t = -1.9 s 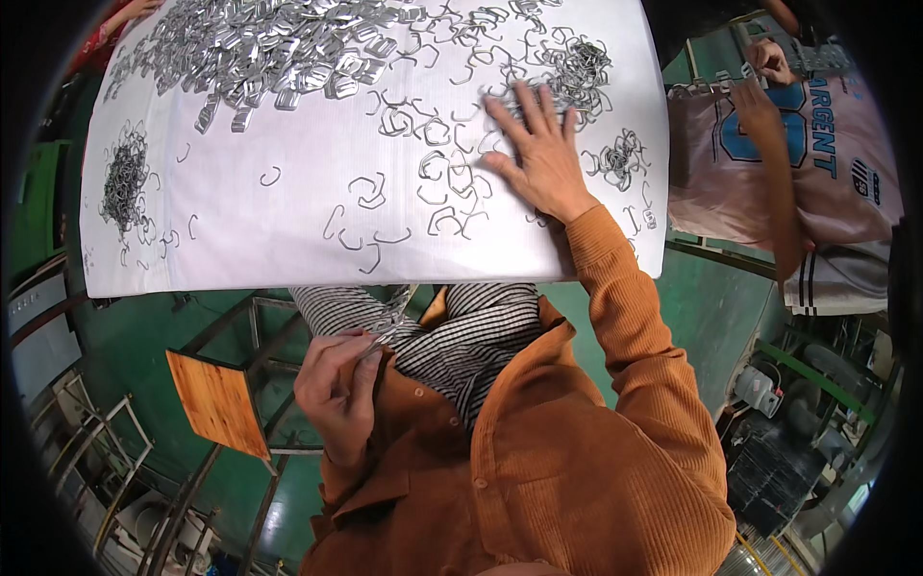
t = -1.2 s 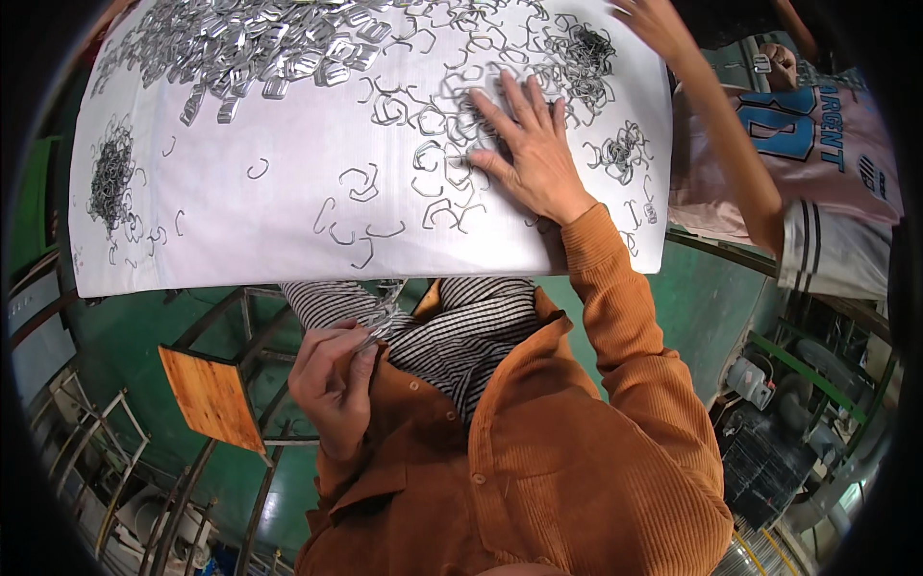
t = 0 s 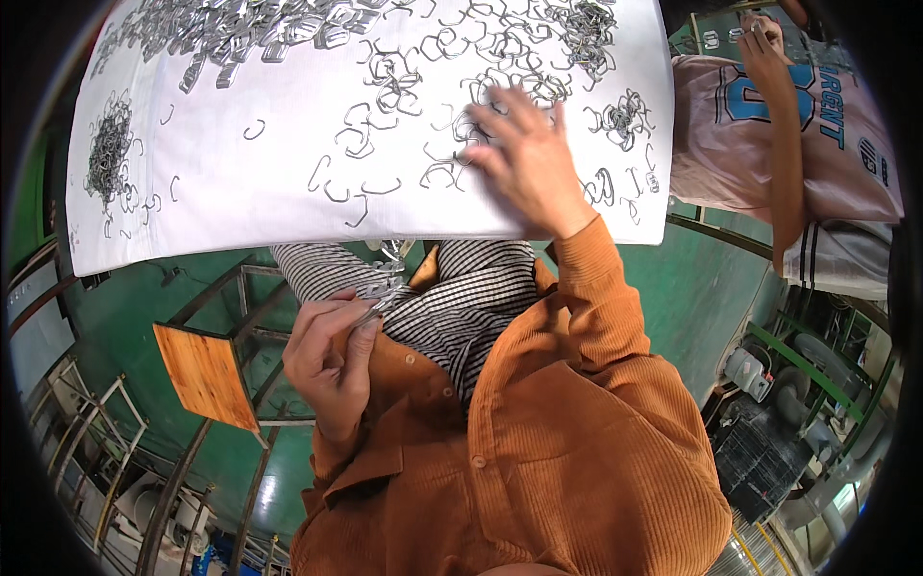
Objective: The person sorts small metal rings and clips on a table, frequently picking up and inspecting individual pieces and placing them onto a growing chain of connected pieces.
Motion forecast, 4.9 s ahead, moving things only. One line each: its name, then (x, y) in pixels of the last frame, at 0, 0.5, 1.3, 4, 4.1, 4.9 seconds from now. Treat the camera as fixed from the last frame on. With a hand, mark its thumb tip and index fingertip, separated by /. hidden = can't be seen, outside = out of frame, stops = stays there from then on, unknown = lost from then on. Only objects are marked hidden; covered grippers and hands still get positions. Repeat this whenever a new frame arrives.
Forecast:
chain of silver metal buckles: (387, 281) (391, 280) (375, 185) (355, 560) (363, 567) outside
bunch of C-shaped wire rings: (502, 104) (503, 110) (437, 99) stops
left hand: (372, 316)/(364, 302) (376, 319)/(368, 310) (333, 312)/(319, 294) outside outside unknown
right hand: (464, 154)/(476, 107) (474, 160)/(482, 117) (434, 126)/(424, 124) (247, 205)/(221, 220) (247, 202)/(222, 215) (253, 192)/(230, 208)

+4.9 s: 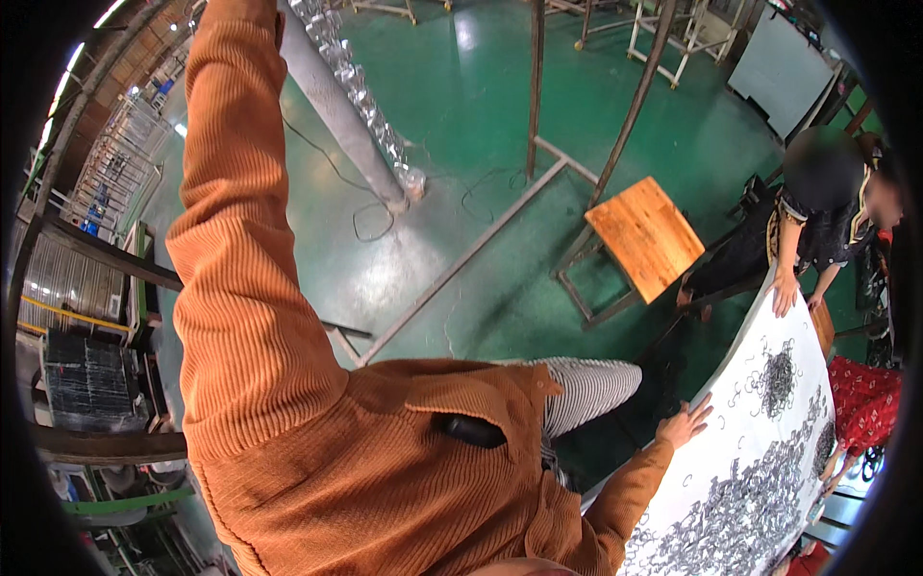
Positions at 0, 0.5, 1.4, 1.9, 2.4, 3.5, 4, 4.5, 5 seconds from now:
chain of silver metal buckles: (353, 86) (369, 111) hidden hidden hidden hidden hidden hidden hidden
right hand: (674, 425)/(684, 404) (675, 425)/(684, 405) (604, 466)/(616, 460) (560, 509)/(569, 507) (549, 515)/(556, 513) (607, 545)/(608, 544) (600, 549)/(608, 549) (613, 571)/(612, 569) (629, 558)/(626, 558)

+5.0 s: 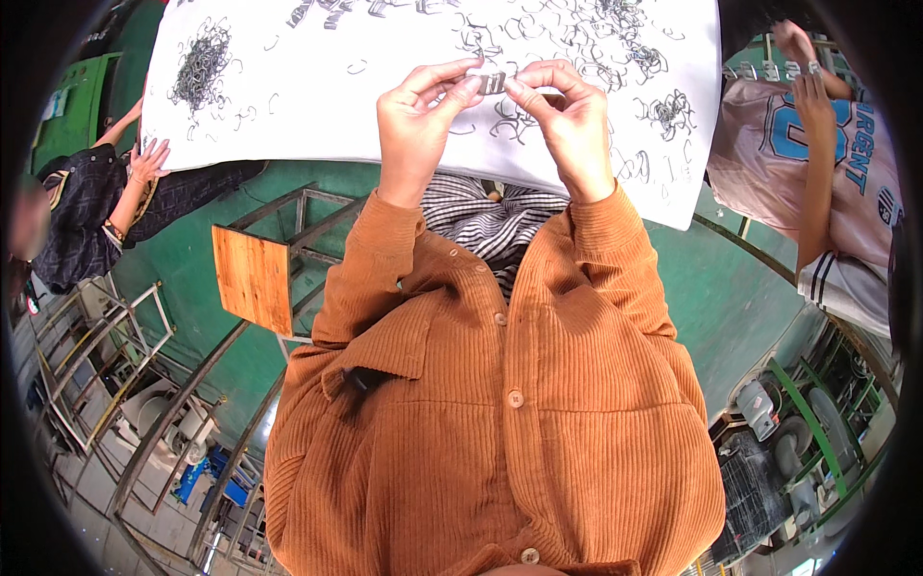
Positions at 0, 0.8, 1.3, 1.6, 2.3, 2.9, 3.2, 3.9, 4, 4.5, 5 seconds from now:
chain of silver metal buckles: (490, 84) (492, 206) (475, 145) (477, 150) (428, 121) (444, 109) (461, 123) (441, 201) (422, 197) (412, 194) (444, 194)
silver metal buckle: hidden hidden hidden hidden hidden hidden hidden (387, 139) (401, 164) (407, 192) hidden
left hand: (473, 84)/(475, 64) outside (464, 145)/(454, 119) (467, 152)/(458, 137) (424, 127)/(409, 111) (438, 123)/(426, 110) (374, 71)/(375, 52) (380, 150)/(375, 130) (393, 178)/(385, 155) (403, 203)/(399, 192) (423, 209)/(423, 203)
right hand: (506, 88)/(511, 89) (488, 201)/(492, 198) (489, 162)/(494, 158) (489, 166)/(494, 162) (518, 77)/(520, 74) (457, 114)/(462, 106) (469, 135)/(477, 128) (447, 201)/(453, 196) (434, 198)/(440, 192) (427, 199)/(429, 190) (476, 99)/(479, 98)

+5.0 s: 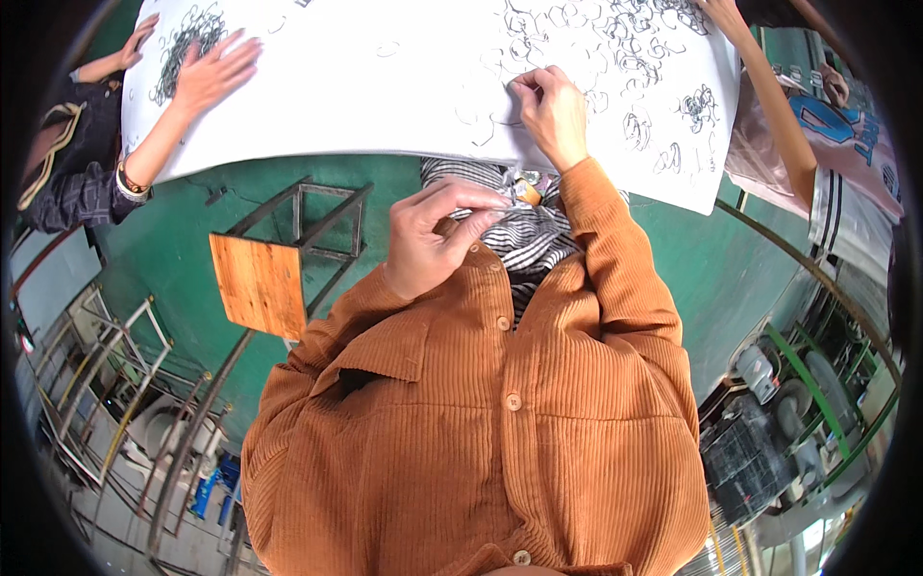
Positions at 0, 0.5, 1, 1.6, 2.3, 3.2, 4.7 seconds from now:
chain of silver metal buckles: (519, 193) (507, 200) (500, 204) (494, 206) (533, 234) (499, 223) (514, 204)
C-shaped wire ring: hidden hidden (514, 151) (508, 194) hidden hidden hidden
left hand: (494, 210)/(497, 203) (493, 225)/(499, 216) (489, 220)/(485, 203) (481, 221)/(470, 203) (455, 10)/outside (481, 214)/(476, 199) (504, 216)/(496, 204)
right hand: (519, 87)/(520, 86) (512, 72)/(517, 67) (517, 145)/(518, 141) (503, 211)/(511, 201) (526, 275)/(541, 264) (504, 236)/(516, 229) (556, 199)/(552, 192)

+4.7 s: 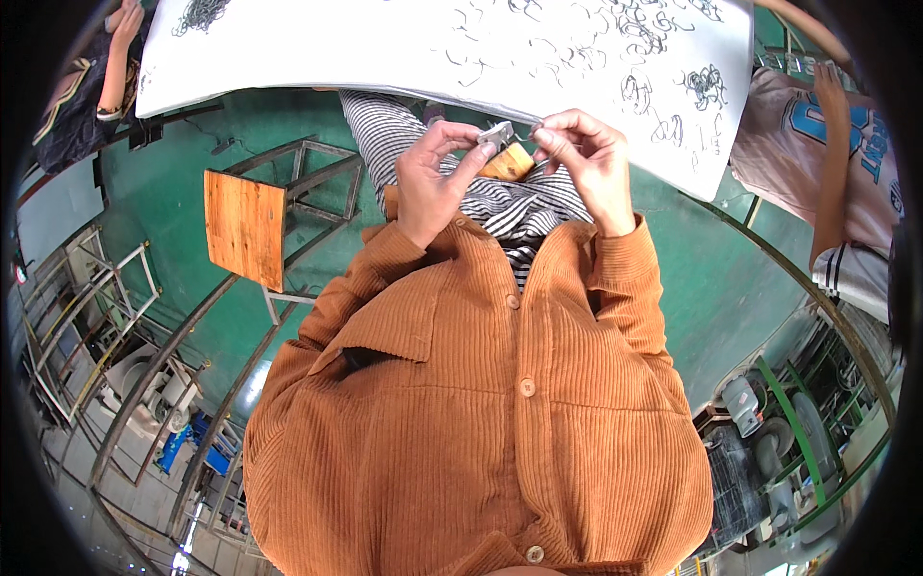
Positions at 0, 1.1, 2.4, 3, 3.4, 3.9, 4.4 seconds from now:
chain of silver metal buckles: (495, 138) (508, 142) (521, 140) (518, 146) (524, 148) (536, 147) (532, 139)
C-shaped wire ring: hidden hidden hidden hidden hidden (590, 60) (562, 135)
left hand: (482, 150)/(476, 136) outside (505, 138)/(524, 123) (509, 139)/(526, 125) (515, 141)/(532, 127) (525, 144)/(544, 133) (518, 137)/(527, 122)
right hand: (538, 132)/(535, 127) (520, 156)/(526, 152) (572, 70)/(573, 65) (574, 82)/(582, 77) (581, 81)/(583, 75) (595, 59)/(605, 63) (569, 131)/(563, 129)

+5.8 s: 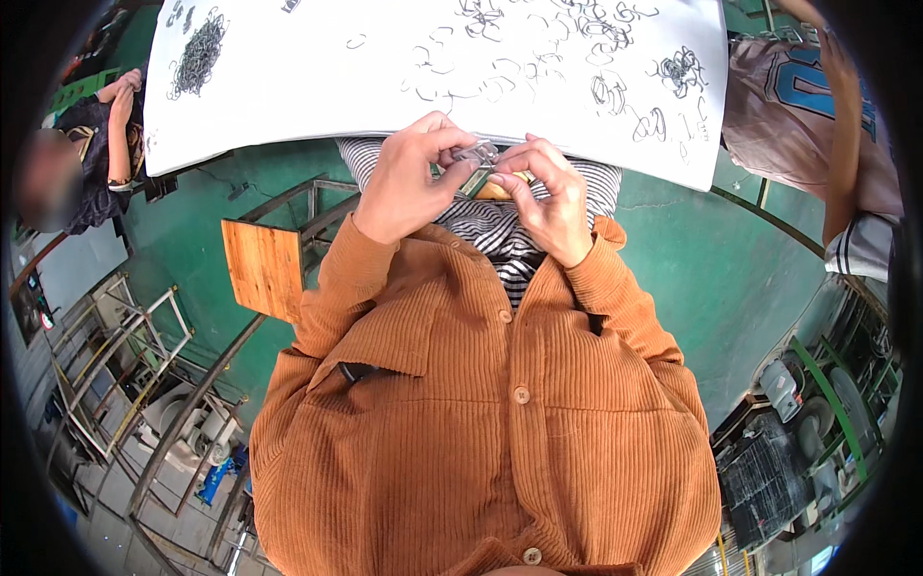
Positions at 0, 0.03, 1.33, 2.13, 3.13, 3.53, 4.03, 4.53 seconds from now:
chain of silver metal buckles: (480, 164) (480, 165) (461, 168) (467, 165) (463, 177) (474, 181) (472, 186) (475, 173)
left hand: (472, 166)/(474, 144) (471, 166)/(473, 145) (453, 171)/(458, 155) (396, 1)/outside (452, 180)/(449, 161) (453, 193)/(453, 177) (460, 204)/(457, 187) (464, 184)/(461, 174)
right hand: (496, 179)/(505, 173) (494, 179)/(504, 174) (513, 129)/(509, 124) (482, 181)/(487, 173) (478, 181)/(484, 176) (557, 96)/(553, 92) (557, 75)/(551, 67) (506, 169)/(502, 160)

